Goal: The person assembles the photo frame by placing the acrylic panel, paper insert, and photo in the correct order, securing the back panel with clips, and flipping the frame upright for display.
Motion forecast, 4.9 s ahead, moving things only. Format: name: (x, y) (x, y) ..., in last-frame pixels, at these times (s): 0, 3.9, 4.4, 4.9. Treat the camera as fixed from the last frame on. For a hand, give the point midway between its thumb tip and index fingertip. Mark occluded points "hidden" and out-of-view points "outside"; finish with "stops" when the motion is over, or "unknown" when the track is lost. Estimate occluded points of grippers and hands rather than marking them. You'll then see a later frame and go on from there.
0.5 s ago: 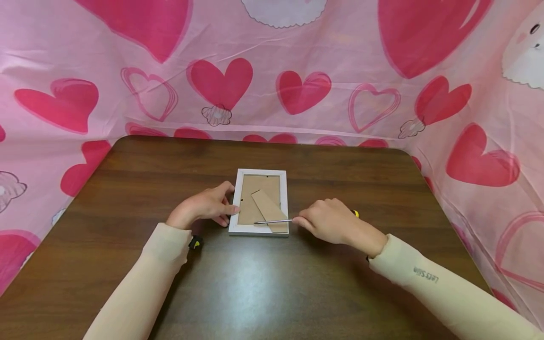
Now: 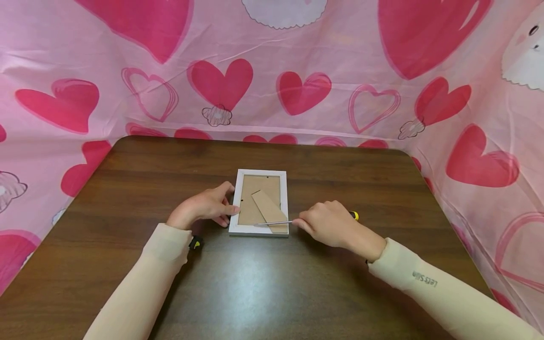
screwdriver with black and yellow handle: (308, 220) hidden hidden (270, 188)

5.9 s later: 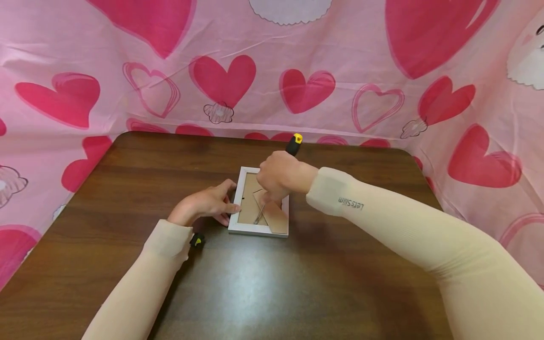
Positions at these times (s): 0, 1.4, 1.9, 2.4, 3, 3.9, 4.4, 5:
screwdriver with black and yellow handle: (275, 182) (296, 199) (300, 203) (301, 207) (302, 209) (304, 214) (306, 213) (306, 218)
right hand: (269, 196) (286, 211) (288, 215) (286, 219) (289, 220) (291, 226) stops

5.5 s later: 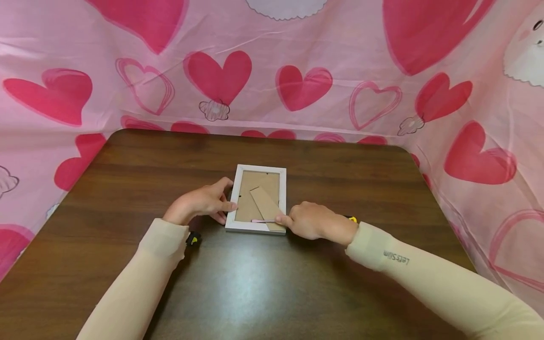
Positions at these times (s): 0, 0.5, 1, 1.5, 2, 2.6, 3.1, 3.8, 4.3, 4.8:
screwdriver with black and yellow handle: (304, 221) (304, 213) (331, 189) (331, 191) (331, 194) (329, 189) (328, 188) (324, 186) (320, 182) (313, 179)
right hand: (286, 229) (286, 221) (311, 200) (313, 201) (314, 203) (312, 200) (311, 200) (306, 197) (303, 194) (297, 190)

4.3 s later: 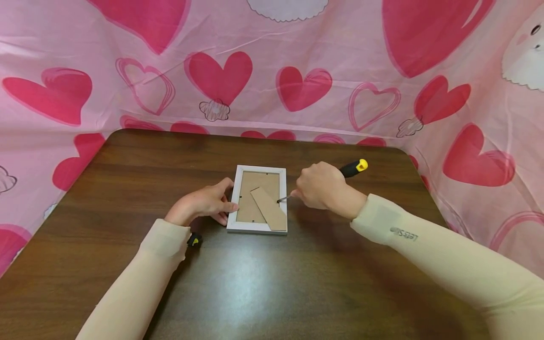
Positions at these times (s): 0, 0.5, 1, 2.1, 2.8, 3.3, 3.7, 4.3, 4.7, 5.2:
screwdriver with black and yellow handle: (320, 183) (313, 180) (304, 178) (329, 184) (355, 185) (361, 189) (363, 193) (365, 199) stops
right hand: (303, 195) (297, 191) (292, 184) (310, 194) (342, 181) (352, 183) (354, 184) (355, 190) (356, 190) (354, 182)

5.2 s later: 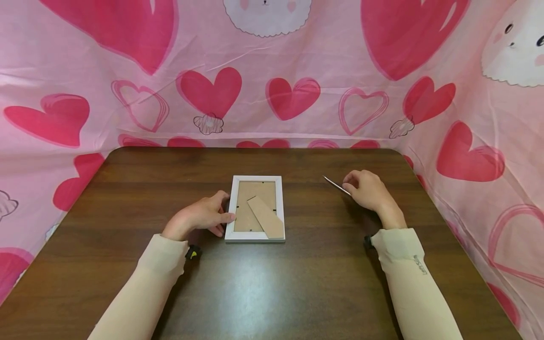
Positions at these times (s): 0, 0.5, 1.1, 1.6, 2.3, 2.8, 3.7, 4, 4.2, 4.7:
white photo frame: (256, 208) (255, 208) (254, 208) (253, 205) (252, 198) (252, 196) (250, 191) (250, 191) (251, 191) (255, 192)
left hand: (231, 210) (231, 222) (230, 219) (225, 210) (227, 197) (230, 191) (231, 183) (234, 182) (237, 182) (245, 186)
right hand: (347, 185) (329, 177) (301, 174) (287, 177) (290, 175) (289, 173) (286, 171) stops

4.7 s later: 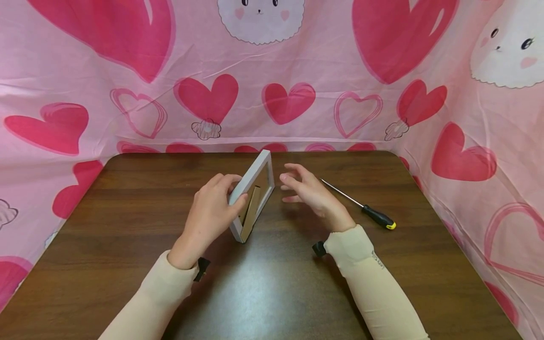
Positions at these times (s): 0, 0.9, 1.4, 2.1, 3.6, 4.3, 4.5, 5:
white photo frame: (252, 195) (264, 194) (271, 196) (273, 200) (271, 208) stops
left hand: (243, 189) (263, 205) (273, 211) (285, 223) (262, 216) (255, 219) (253, 222) (255, 226)
right hand: (282, 172) (283, 168) (283, 171) (286, 176) (291, 181) (294, 182) stops

